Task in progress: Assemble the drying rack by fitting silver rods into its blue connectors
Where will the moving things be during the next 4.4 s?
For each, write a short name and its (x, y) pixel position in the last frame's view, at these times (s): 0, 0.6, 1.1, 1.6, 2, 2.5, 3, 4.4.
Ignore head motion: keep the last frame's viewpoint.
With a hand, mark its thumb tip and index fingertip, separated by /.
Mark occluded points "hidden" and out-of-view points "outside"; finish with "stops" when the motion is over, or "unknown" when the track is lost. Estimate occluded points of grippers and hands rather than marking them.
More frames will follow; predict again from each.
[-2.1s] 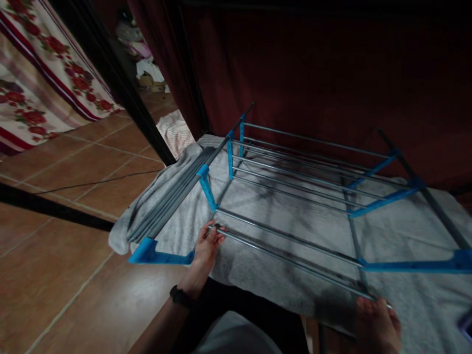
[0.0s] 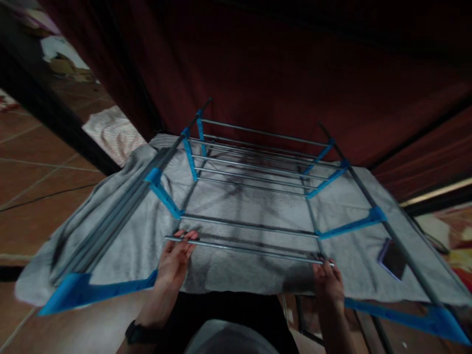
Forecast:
silver metal rod: (251, 251) (246, 248) (243, 249) (247, 252) (252, 256) (249, 248) (226, 220) (241, 248)
left hand: (188, 237)/(182, 234) (204, 240)/(198, 238) (211, 244)/(207, 240) (219, 247)/(215, 242) (224, 252)/(220, 246) (240, 248)/(238, 243) (256, 239)/(253, 223) (247, 252)/(256, 247)
right hand: (326, 263)/(328, 264) (322, 258)/(326, 259) (322, 259)/(324, 268) (316, 261)/(319, 263) (304, 261)/(305, 262) (303, 264)/(303, 264) (298, 260)/(301, 257) (295, 257)/(296, 252)

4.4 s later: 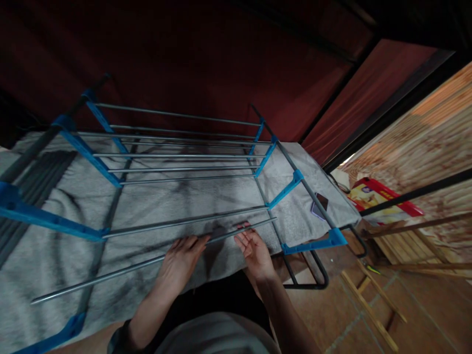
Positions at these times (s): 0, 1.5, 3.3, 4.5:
silver metal rod: (192, 246) (206, 245) stops
left hand: (199, 248)/(210, 239) (152, 267)/(161, 258) (162, 269)/(172, 257) (150, 269)/(162, 256)
right hand: (246, 234)/(247, 229) (269, 224)/(272, 229) (270, 229)/(270, 228) (270, 228)/(269, 227)

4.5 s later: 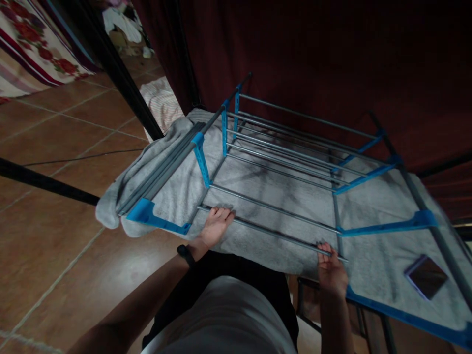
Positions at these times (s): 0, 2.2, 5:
silver metal rod: (265, 231) (269, 224) (279, 225)
right hand: (333, 252)/(331, 251) (350, 244)/(351, 245) (333, 239)/(332, 239)

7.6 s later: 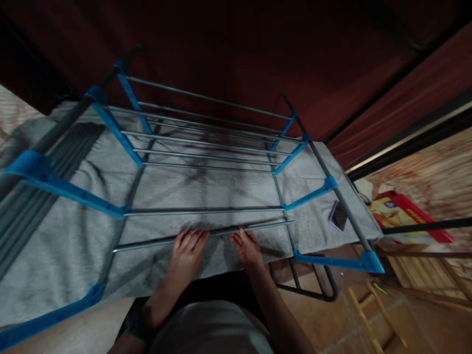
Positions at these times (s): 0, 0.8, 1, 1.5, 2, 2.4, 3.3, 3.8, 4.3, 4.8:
silver metal rod: (218, 232) (213, 235) (213, 235) (213, 238) (216, 237) (226, 233) (145, 240) (239, 149) (238, 219) (236, 239)
left hand: (199, 246)/(211, 235) (201, 248)/(211, 238) (200, 249)/(211, 239) (201, 251)/(211, 241) (199, 249)/(210, 240) (195, 255)/(203, 249) (213, 240)/(220, 221) (199, 224)/(199, 194) (240, 223)/(247, 213) (229, 241)/(239, 231)
right hand: (240, 230)/(243, 234) (241, 229)/(240, 228) (240, 229)/(240, 228) (240, 232)/(240, 229) (243, 232)/(243, 230) (257, 227)/(257, 226) (245, 230)/(237, 233) (244, 244)/(239, 244) (268, 237)/(265, 228) (285, 235)/(278, 229)

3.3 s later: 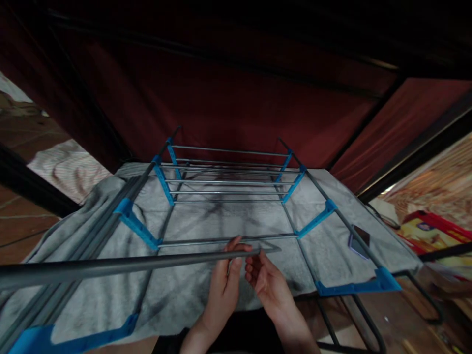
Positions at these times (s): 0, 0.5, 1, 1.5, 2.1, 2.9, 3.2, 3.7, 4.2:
silver metal rod: (184, 260) (250, 186) (254, 243) (254, 263) (250, 275) (238, 277) (240, 275) (243, 279) (242, 279)
left hand: (235, 258)/(239, 241) (227, 238)/(225, 218) (256, 247)/(262, 238) (248, 266)/(256, 257) (213, 284)/(220, 274) (206, 290)/(209, 282) (209, 288)/(212, 279) (201, 290)/(212, 280) (199, 293)/(212, 280)
right hand: (261, 252)/(255, 257) (261, 266)/(257, 267) (283, 259)/(280, 252) (297, 255)/(291, 252) (296, 269)/(291, 265) (302, 264)/(302, 265) (303, 268)/(302, 268) (299, 274)/(298, 271) unknown

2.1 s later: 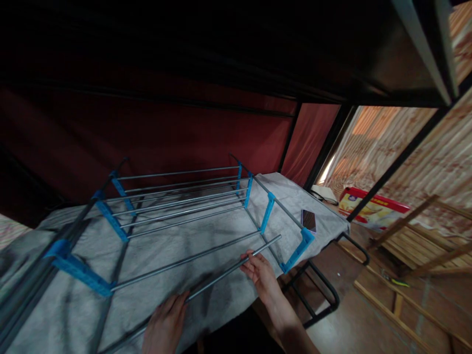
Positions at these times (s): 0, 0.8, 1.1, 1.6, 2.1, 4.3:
silver metal rod: (217, 279) (208, 288) (212, 287) (216, 291) (215, 290) (223, 253)
left hand: (182, 305)/(190, 293) (174, 314)/(178, 306) (178, 312)/(182, 303) (171, 320)/(183, 305) (169, 325)/(183, 305) unknown
right hand: (250, 254)/(250, 255) (263, 254)/(264, 255) (267, 258)/(267, 258) (264, 264)/(264, 262) unknown

